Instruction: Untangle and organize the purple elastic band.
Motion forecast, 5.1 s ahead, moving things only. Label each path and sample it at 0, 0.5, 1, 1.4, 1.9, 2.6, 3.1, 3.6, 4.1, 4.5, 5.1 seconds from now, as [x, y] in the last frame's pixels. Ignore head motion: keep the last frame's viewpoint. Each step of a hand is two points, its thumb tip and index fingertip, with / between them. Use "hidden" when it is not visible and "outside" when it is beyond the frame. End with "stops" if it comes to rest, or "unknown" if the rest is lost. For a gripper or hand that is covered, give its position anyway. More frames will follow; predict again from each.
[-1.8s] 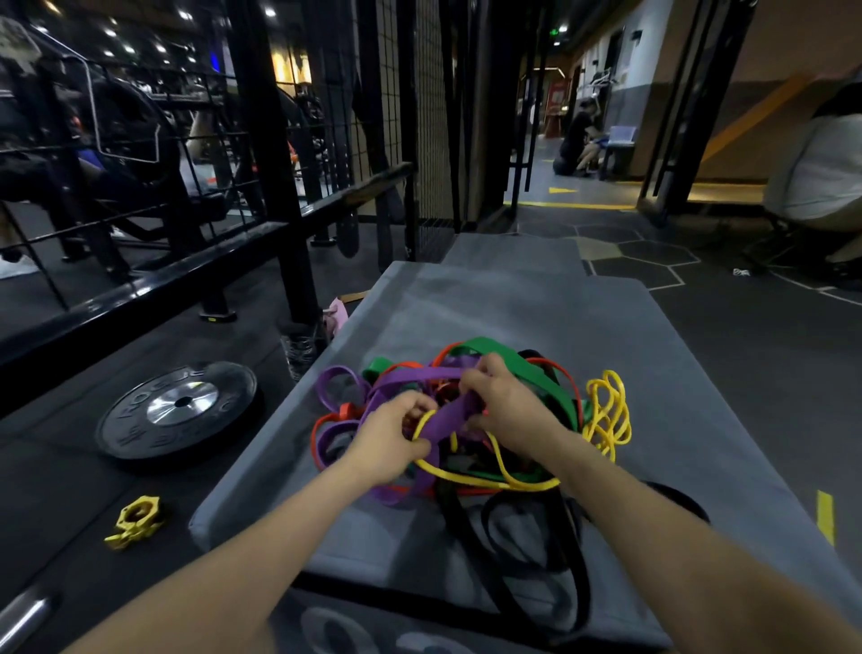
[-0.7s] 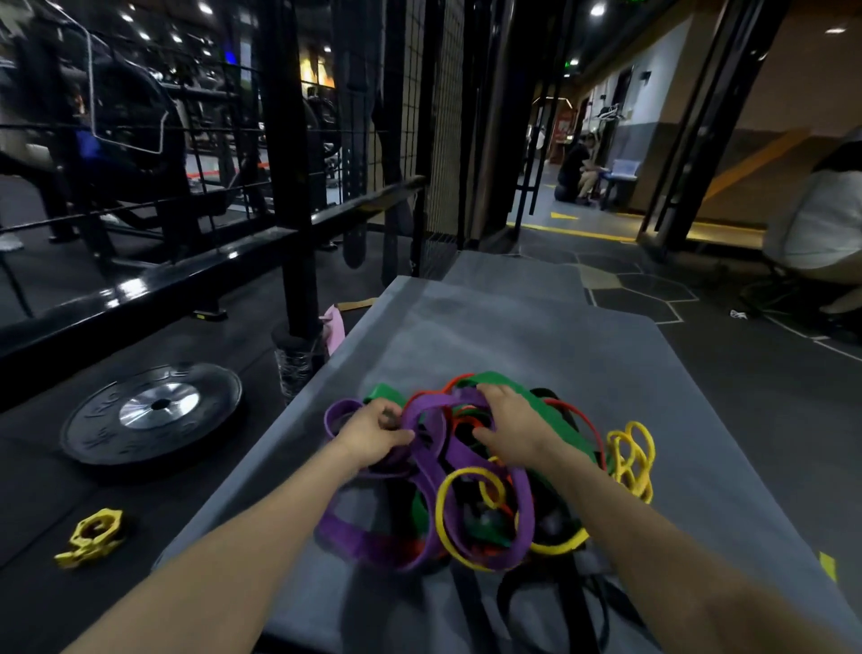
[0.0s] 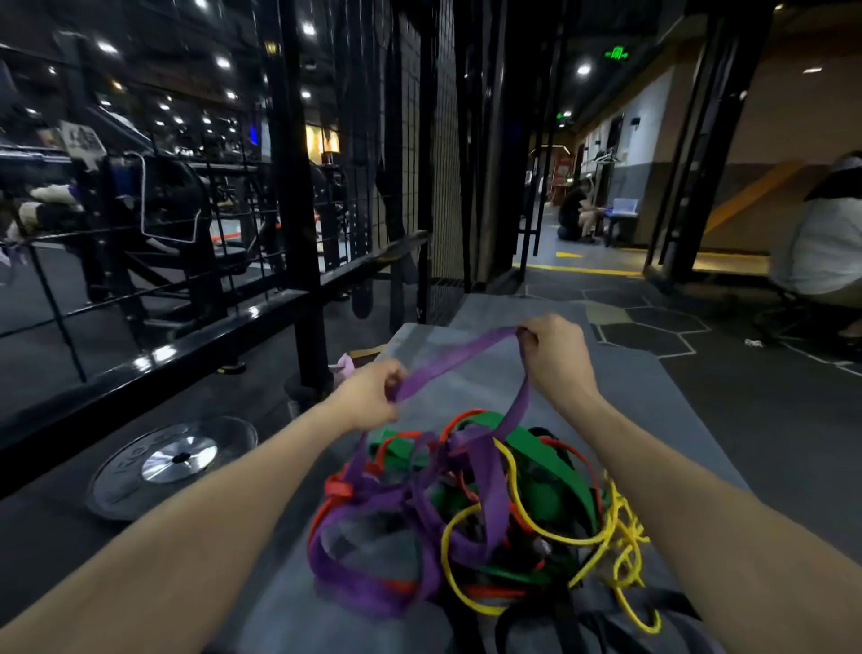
purple elastic band: [415, 488] [426, 515] [461, 437] [470, 449] [458, 459] [532, 513] [398, 488] [556, 557] stops
red elastic band: [404, 445] [403, 446] [403, 374] [407, 377] [452, 390] [536, 463] [554, 507] [600, 436] [590, 452] [665, 477] [621, 491]
black elastic band: [566, 614] [566, 614] [566, 614] [566, 614] [566, 614] [566, 614] [566, 614] [568, 629] [597, 639] stops
left hand: [396, 411]/[404, 394] [336, 447]/[339, 456] [378, 258]/[375, 271] [389, 312]/[383, 298] [451, 296]/[445, 291] [509, 435]/[500, 433] [352, 394]/[346, 385] [511, 522]/[510, 533] [608, 366]/[608, 389] [625, 435]/[656, 436] [576, 586]/[613, 537]
right hand: [531, 331]/[527, 350] [573, 380]/[581, 403] [584, 369]/[586, 385] [578, 378]/[570, 379] [524, 392]/[541, 396] [558, 344]/[537, 377] [641, 439]/[641, 476] [720, 357]/[721, 357] [634, 440]/[626, 424] [675, 467]/[673, 490] [698, 557]/[689, 563]

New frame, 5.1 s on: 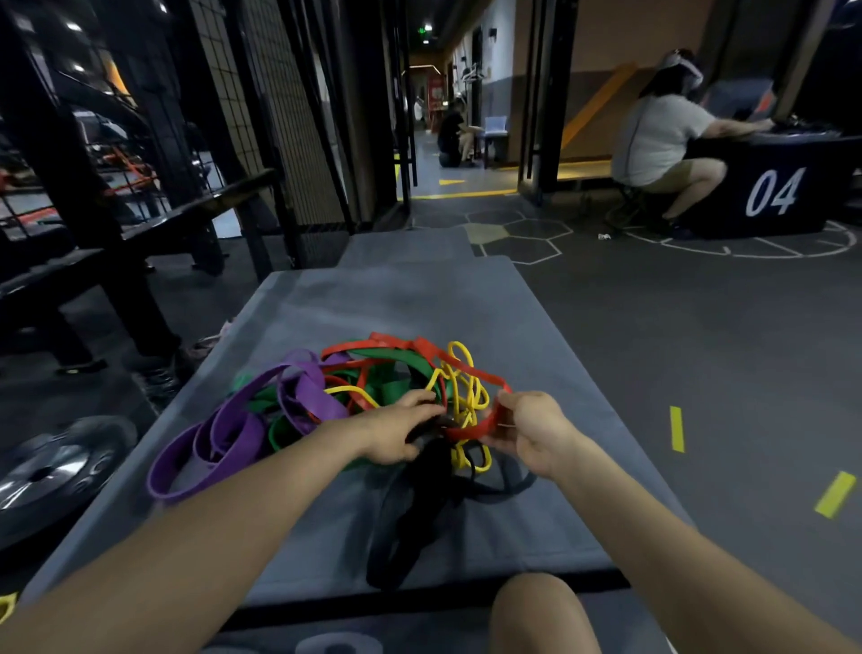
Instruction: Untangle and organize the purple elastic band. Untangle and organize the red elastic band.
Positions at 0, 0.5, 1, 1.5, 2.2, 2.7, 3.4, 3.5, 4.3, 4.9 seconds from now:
red elastic band: [438, 364] [460, 375] [435, 402] [429, 414] [455, 395] [452, 397] [438, 345] [443, 324] [410, 275] [418, 290]
yellow elastic band: [461, 394] [458, 380] [395, 353] [381, 406] [416, 396] [436, 365] [343, 428] [322, 454] [340, 406] [340, 406]
black elastic band: [424, 485] [443, 446] [402, 346] [396, 446] [469, 468] [419, 372] [327, 435] [347, 441] [311, 407] [311, 407]
green elastic band: [364, 384] [364, 384] [359, 421] [387, 377] stops
left hand: [416, 450]/[446, 405] [422, 370]/[406, 363] [382, 327]/[366, 325] [293, 454]/[268, 423] [468, 467]/[441, 404] [424, 339]/[416, 353] [324, 397]/[347, 373] [348, 421]/[374, 385] [383, 380]/[381, 359] [377, 334]/[374, 337]
right hand: [496, 397]/[488, 403] [501, 384]/[495, 390] [487, 410]/[488, 427] [491, 444]/[486, 441] [520, 444]/[520, 458] [520, 400]/[514, 414] [502, 290]/[512, 294] [497, 259]/[503, 266] [462, 177]/[456, 179] [453, 195]/[451, 195]

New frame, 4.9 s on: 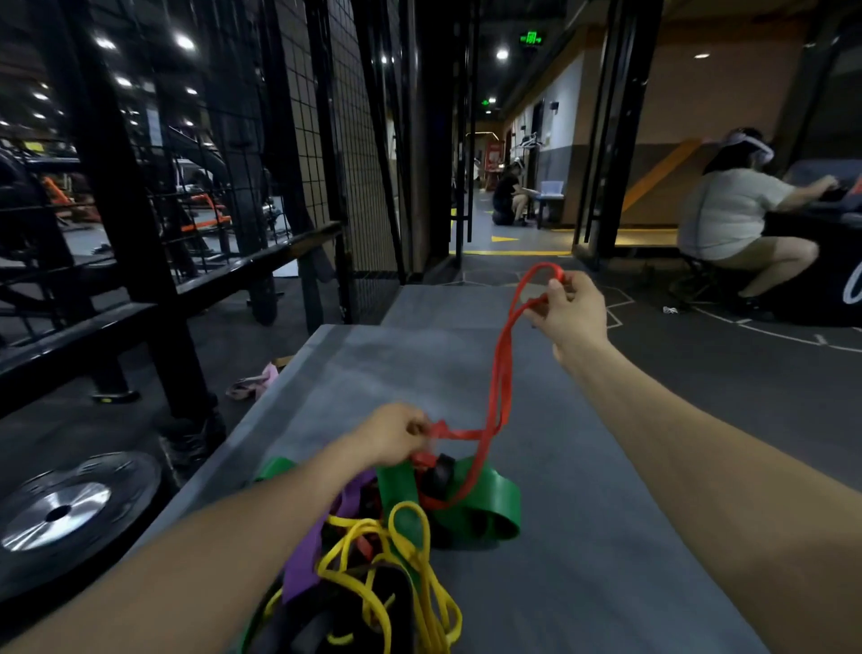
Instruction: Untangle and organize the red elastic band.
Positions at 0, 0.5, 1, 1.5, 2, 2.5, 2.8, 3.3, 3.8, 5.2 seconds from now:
red elastic band: [496, 391] [446, 389] [510, 313] [458, 337] [461, 363] [496, 351] [561, 322] [570, 394] [577, 301] [536, 417]
yellow elastic band: [391, 566] [391, 566] [391, 566] [391, 566] [391, 566] [391, 566] [391, 566] [391, 566] hidden outside
left hand: [440, 438]/[434, 441] [455, 296]/[466, 295] [500, 445]/[472, 385] [443, 249]/[445, 266] [490, 239]/[494, 249] [435, 390]/[439, 408] [385, 499]/[374, 462] [475, 431]/[467, 406] [516, 326]/[508, 313] [419, 515]/[410, 497]
right hand: [551, 282]/[548, 281] [445, 387]/[436, 365] [522, 252]/[525, 259] [532, 347]/[531, 364] [452, 400]/[440, 379] [500, 325]/[504, 325] [584, 266]/[596, 264] [569, 332]/[580, 332] [566, 265]/[565, 262] [476, 522]/[492, 500]

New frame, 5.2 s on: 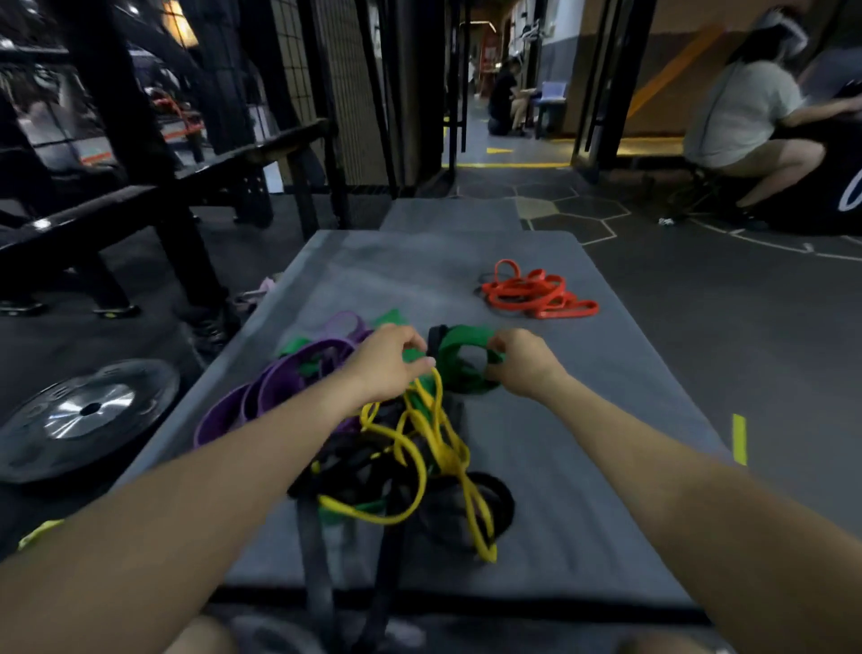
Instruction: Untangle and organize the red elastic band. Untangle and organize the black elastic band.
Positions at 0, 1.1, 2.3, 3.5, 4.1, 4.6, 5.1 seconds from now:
yellow elastic band: [418, 445] [463, 358] [499, 398] [380, 362] [377, 371] [448, 353] [580, 397]
black elastic band: [384, 492] [427, 446] [431, 568] [431, 568] [431, 568] [431, 568] [466, 539]
green elastic band: [451, 357] [414, 372] stops
left hand: [431, 362]/[422, 351] [421, 405]/[395, 349] [448, 371]/[445, 378] [343, 305]/[362, 326] [335, 294]/[359, 304] [477, 356]/[472, 351] [442, 487]/[462, 445]
right hand: [480, 368]/[493, 354] [463, 408]/[472, 384] [609, 394]/[599, 387] [463, 376]/[461, 384] [452, 407]/[438, 361] [480, 355]/[478, 375] [607, 396]/[601, 415]

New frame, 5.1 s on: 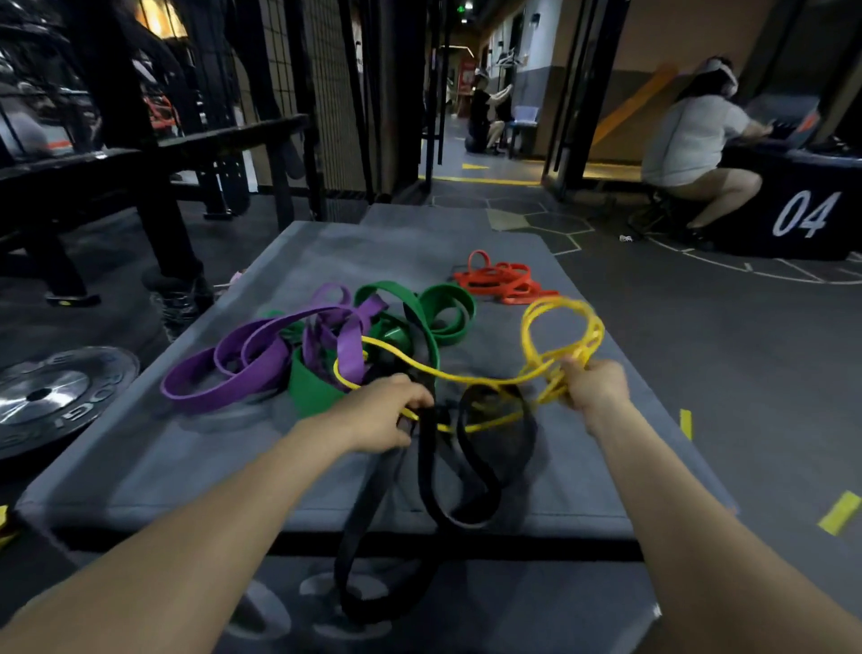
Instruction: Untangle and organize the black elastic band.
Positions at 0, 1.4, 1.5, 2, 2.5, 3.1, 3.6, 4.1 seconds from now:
purple elastic band: [276, 348] [276, 348] [276, 348] [276, 348] [276, 348] [265, 346] [267, 336] [286, 312]
yellow elastic band: [539, 361] [494, 412] [534, 401] [534, 401] [534, 401] [534, 401] [534, 401] [440, 372]
black elastic band: [431, 479] [473, 389] [481, 389] [434, 407] [428, 397] [408, 417] [421, 421] [462, 401]
left hand: [409, 439]/[429, 403] [431, 493]/[411, 469] [401, 551]/[416, 475] [440, 459]/[419, 445] [444, 367]/[394, 404] [332, 352]/[322, 345] [321, 347]/[308, 356] [307, 286]/[299, 295]
right hand: [562, 359]/[557, 375] [522, 346]/[530, 358] [530, 336]/[542, 349] [461, 389]/[475, 349] [457, 308]/[444, 356] [413, 352]/[407, 325] [386, 387]/[415, 356] [465, 313]/[456, 302]

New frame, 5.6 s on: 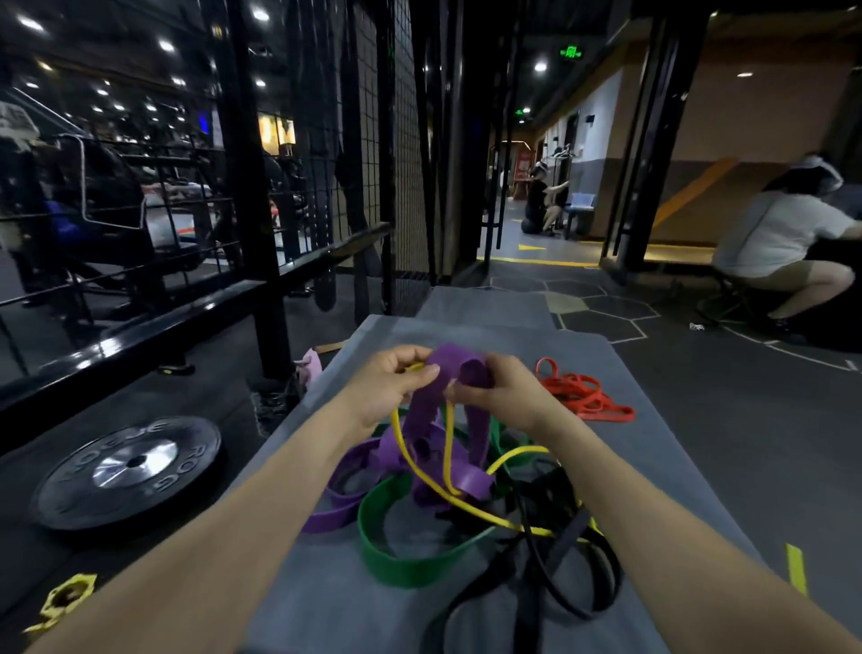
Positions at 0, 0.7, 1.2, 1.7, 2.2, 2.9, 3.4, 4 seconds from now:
purple elastic band: [424, 432] [437, 472] [446, 460] [454, 436] [440, 452] [382, 368] [390, 287] [355, 299]
yellow elastic band: [465, 479] [476, 509] [432, 507] [540, 502] [520, 458] [520, 458] [520, 458] [576, 432]
left hand: [435, 372]/[443, 365] [402, 438]/[408, 435] [423, 435]/[440, 430] [452, 434]/[459, 385] [428, 498]/[409, 416] [390, 295]/[376, 302] [373, 176]/[369, 199] [333, 212]/[332, 223]
right hand: [444, 400]/[455, 389] [543, 518]/[528, 471] [462, 446]/[499, 443] [496, 408]/[498, 381] [537, 455]/[547, 427] [500, 380]/[497, 387] [444, 374]/[479, 310] [538, 342]/[537, 369]

